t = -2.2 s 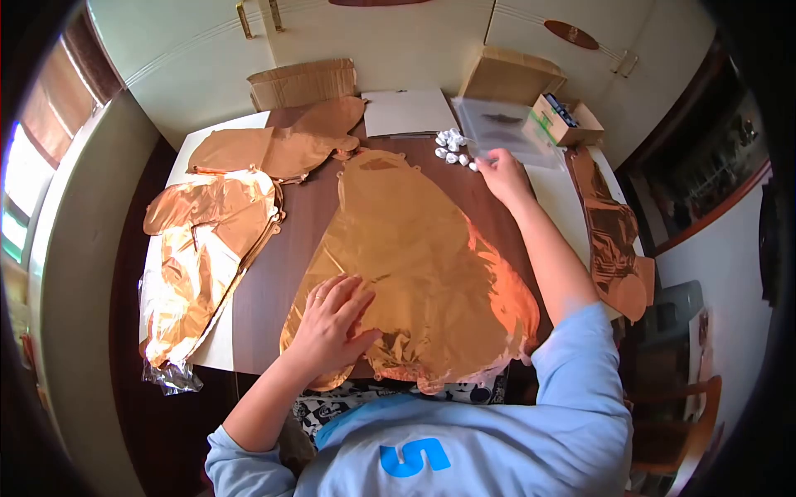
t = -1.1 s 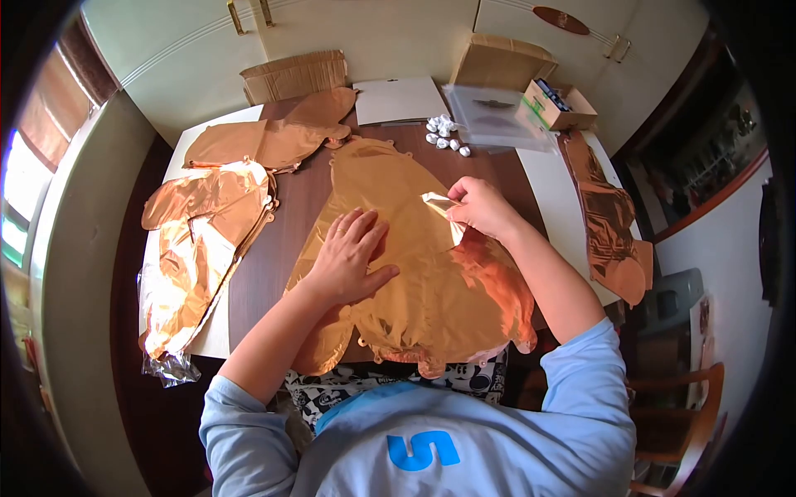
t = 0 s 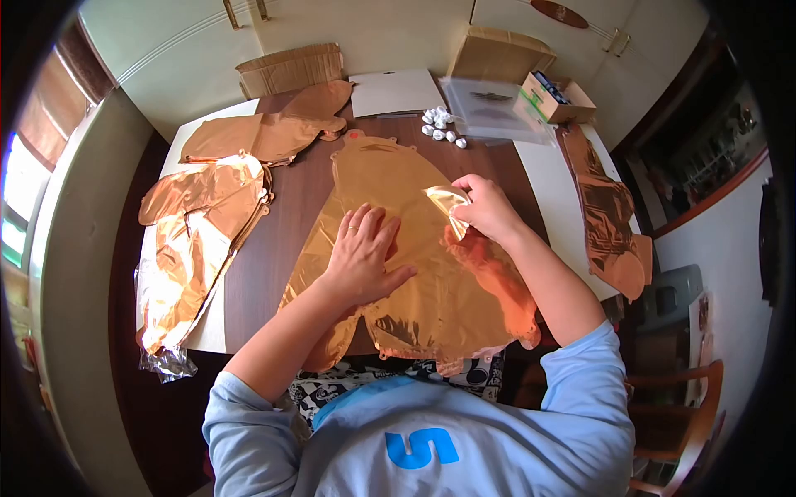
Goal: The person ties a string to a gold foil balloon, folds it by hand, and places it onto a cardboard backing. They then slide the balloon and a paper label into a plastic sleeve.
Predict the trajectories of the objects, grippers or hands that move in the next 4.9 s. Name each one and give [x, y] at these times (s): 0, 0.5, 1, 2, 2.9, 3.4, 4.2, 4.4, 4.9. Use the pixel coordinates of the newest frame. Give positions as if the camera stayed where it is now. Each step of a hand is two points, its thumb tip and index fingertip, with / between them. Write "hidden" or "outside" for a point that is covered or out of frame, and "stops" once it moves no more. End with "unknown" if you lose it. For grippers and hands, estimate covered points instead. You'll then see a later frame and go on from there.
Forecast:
left hand: [411, 271]/[396, 218] [412, 268]/[402, 218] [409, 268]/[397, 219] [405, 263]/[387, 208] [359, 261]/[342, 215] [389, 269]/[391, 226] [405, 293]/[422, 262] [404, 294]/[426, 266] [409, 298]/[427, 262]
right hand: [453, 211]/[455, 189] [448, 209]/[449, 210] [445, 216]/[438, 194] [419, 235]/[412, 201] [428, 230]/[425, 194] [417, 232]/[410, 195] [479, 350]/[471, 354] [476, 344]/[470, 353] [467, 340]/[471, 335]

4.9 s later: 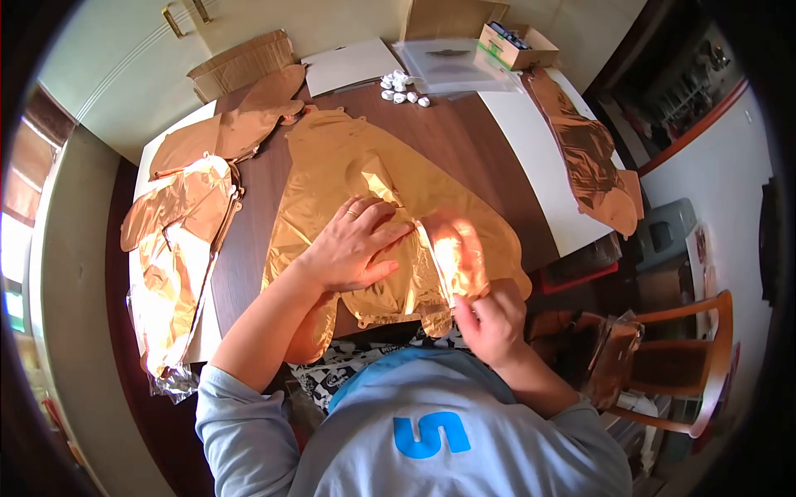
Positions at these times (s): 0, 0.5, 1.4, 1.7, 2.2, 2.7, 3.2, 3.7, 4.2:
left hand: [395, 264]/[406, 225] [378, 280]/[406, 218] [374, 267]/[404, 221] [382, 269]/[408, 219] [372, 264]/[404, 221] [374, 274]/[405, 229] [381, 280]/[404, 239] [390, 279]/[409, 233] [392, 282]/[411, 231]
right hand: [462, 298]/[464, 292] [451, 256]/[445, 236] [418, 279]/[416, 228] [439, 270]/[436, 231] [463, 297]/[476, 294] [468, 278]/[473, 279] [465, 278]/[470, 280] [466, 259]/[464, 240] [436, 277]/[432, 238]

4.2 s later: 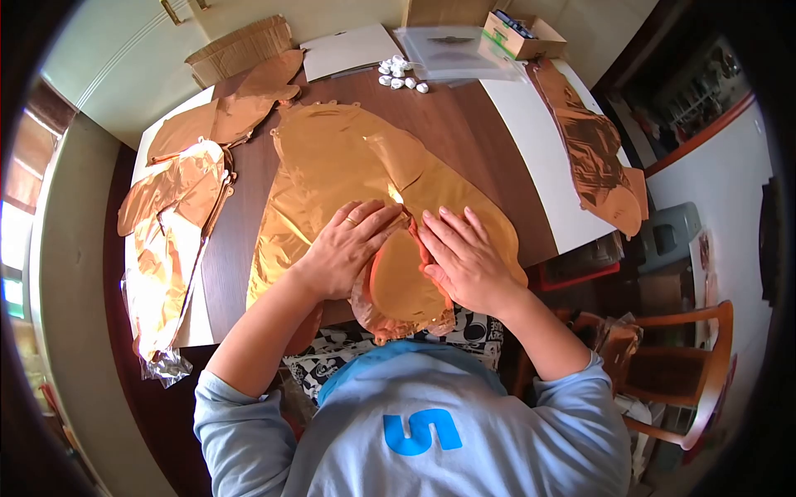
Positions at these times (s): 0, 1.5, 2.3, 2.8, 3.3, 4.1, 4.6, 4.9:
gold foil letter balloon: [372, 224] [370, 220] [365, 223] [350, 214] stops
left hand: [380, 272]/[401, 220] [394, 259]/[413, 230] [391, 267]/[413, 234] [393, 269]/[414, 234] [393, 269]/[414, 235] [314, 279]/[291, 234] [388, 236]/[369, 172] unknown
right hand: [425, 269]/[423, 228] [447, 296]/[431, 271] [433, 197]/[432, 157] [382, 153]/[390, 152] [379, 184]/[364, 155] [382, 178]/[373, 147] [379, 178]/[370, 147] [411, 170]/[416, 145]

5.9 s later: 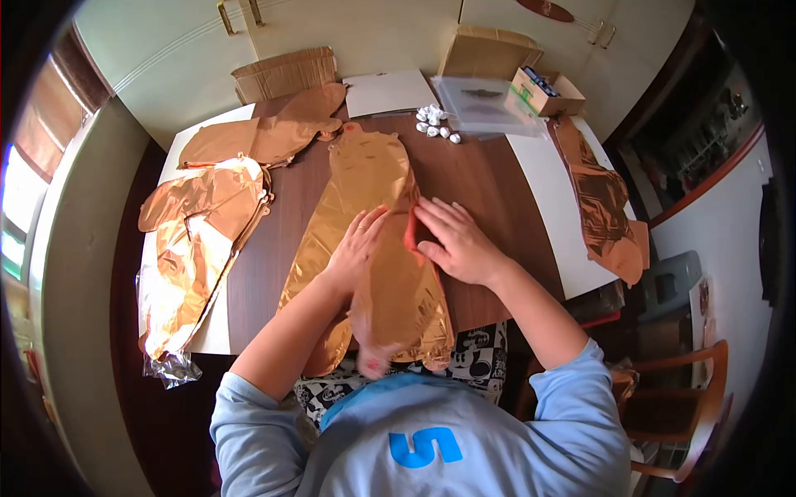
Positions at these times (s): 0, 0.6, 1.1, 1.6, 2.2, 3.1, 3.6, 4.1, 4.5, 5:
gold foil letter balloon: [377, 250] [377, 253] [378, 253] [376, 253] [382, 246] [377, 251] [360, 260] [382, 253] stops
left hand: [389, 263]/[396, 222] [370, 242]/[374, 211] [373, 242]/[371, 211] [398, 242]/[403, 204] [419, 214]/[422, 192] [395, 187]/[386, 152] [301, 355]/[308, 358] [360, 327]/[366, 296] [375, 305]/[374, 258] [375, 305]/[369, 254]
right hand: [420, 246]/[420, 208] [422, 250]/[414, 212] [420, 274]/[413, 229] [418, 280]/[414, 232] [418, 287]/[413, 236] [426, 307]/[418, 254] unknown

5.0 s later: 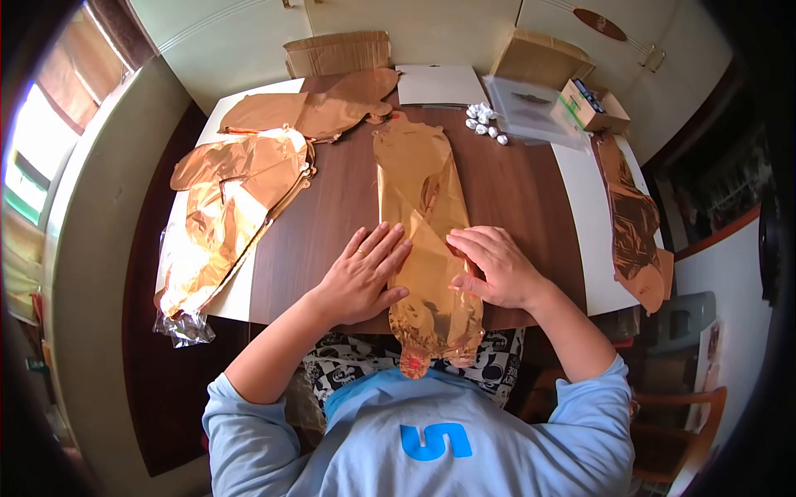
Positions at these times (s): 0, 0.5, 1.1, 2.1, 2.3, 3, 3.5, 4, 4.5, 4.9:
gold foil letter balloon: [425, 240] [427, 240] [427, 240] [425, 236] [426, 235] [426, 216] [424, 208] [427, 228] [430, 247] [428, 249]
cardboard backing card printed FALL: [439, 86] [439, 86] [439, 86] [439, 86] [439, 86] [439, 86] [436, 80] [502, 44] [432, 227] [428, 231]
left hand: [405, 291]/[407, 240] [393, 275]/[402, 232] [390, 277]/[400, 234] [409, 249]/[396, 202] [411, 257]/[394, 205] [422, 266]/[405, 210] [422, 264]/[406, 210] [405, 245]/[393, 193] [389, 277]/[391, 236] [389, 276]/[398, 239]
right hand: [456, 281]/[452, 238] [454, 289]/[450, 243] [399, 335]/[392, 299] [429, 282]/[431, 234] [427, 279]/[431, 234] [443, 101]/[446, 83] [445, 95]/[449, 99] [516, 89]/[513, 80] [516, 276]/[510, 284] [473, 318]/[462, 288]

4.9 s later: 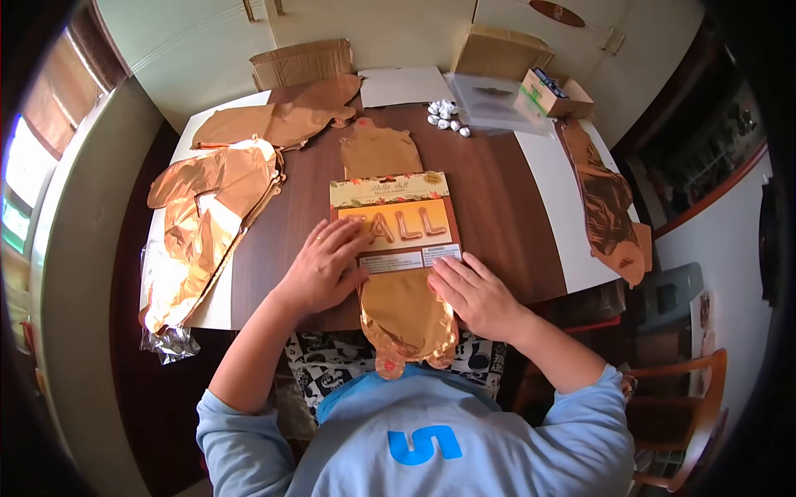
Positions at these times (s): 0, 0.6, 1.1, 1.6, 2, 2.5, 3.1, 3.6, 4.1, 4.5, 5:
gold foil letter balloon: [398, 242] [412, 277] [417, 287] [399, 237] [392, 234] [393, 228] [392, 227] [381, 195] [386, 205] [381, 191] [385, 183]
cardboard backing card printed FALL: [396, 224] [412, 253] [414, 261] [397, 249] [392, 247] [395, 245] [398, 243] [427, 273] [411, 266] [399, 255] [399, 247]
left hand: [362, 271]/[368, 233] [381, 306]/[387, 268] [386, 352]/[392, 297] [380, 303]/[365, 267] [365, 300]/[379, 270] [424, 334]/[427, 277] [423, 333]/[437, 285] [420, 380]/[437, 372] [407, 308]/[416, 265] [392, 298]/[404, 251] [385, 289]/[401, 243]
right hand: [451, 306]/[435, 276] [456, 328]/[452, 319] [463, 327]/[465, 313] [452, 269]/[463, 230] [438, 300]/[430, 273] [439, 279]/[438, 235] [435, 188]/[443, 184] [466, 198]/[472, 193] [413, 179]/[429, 176] [403, 179]/[406, 175] [408, 174]/[413, 170]

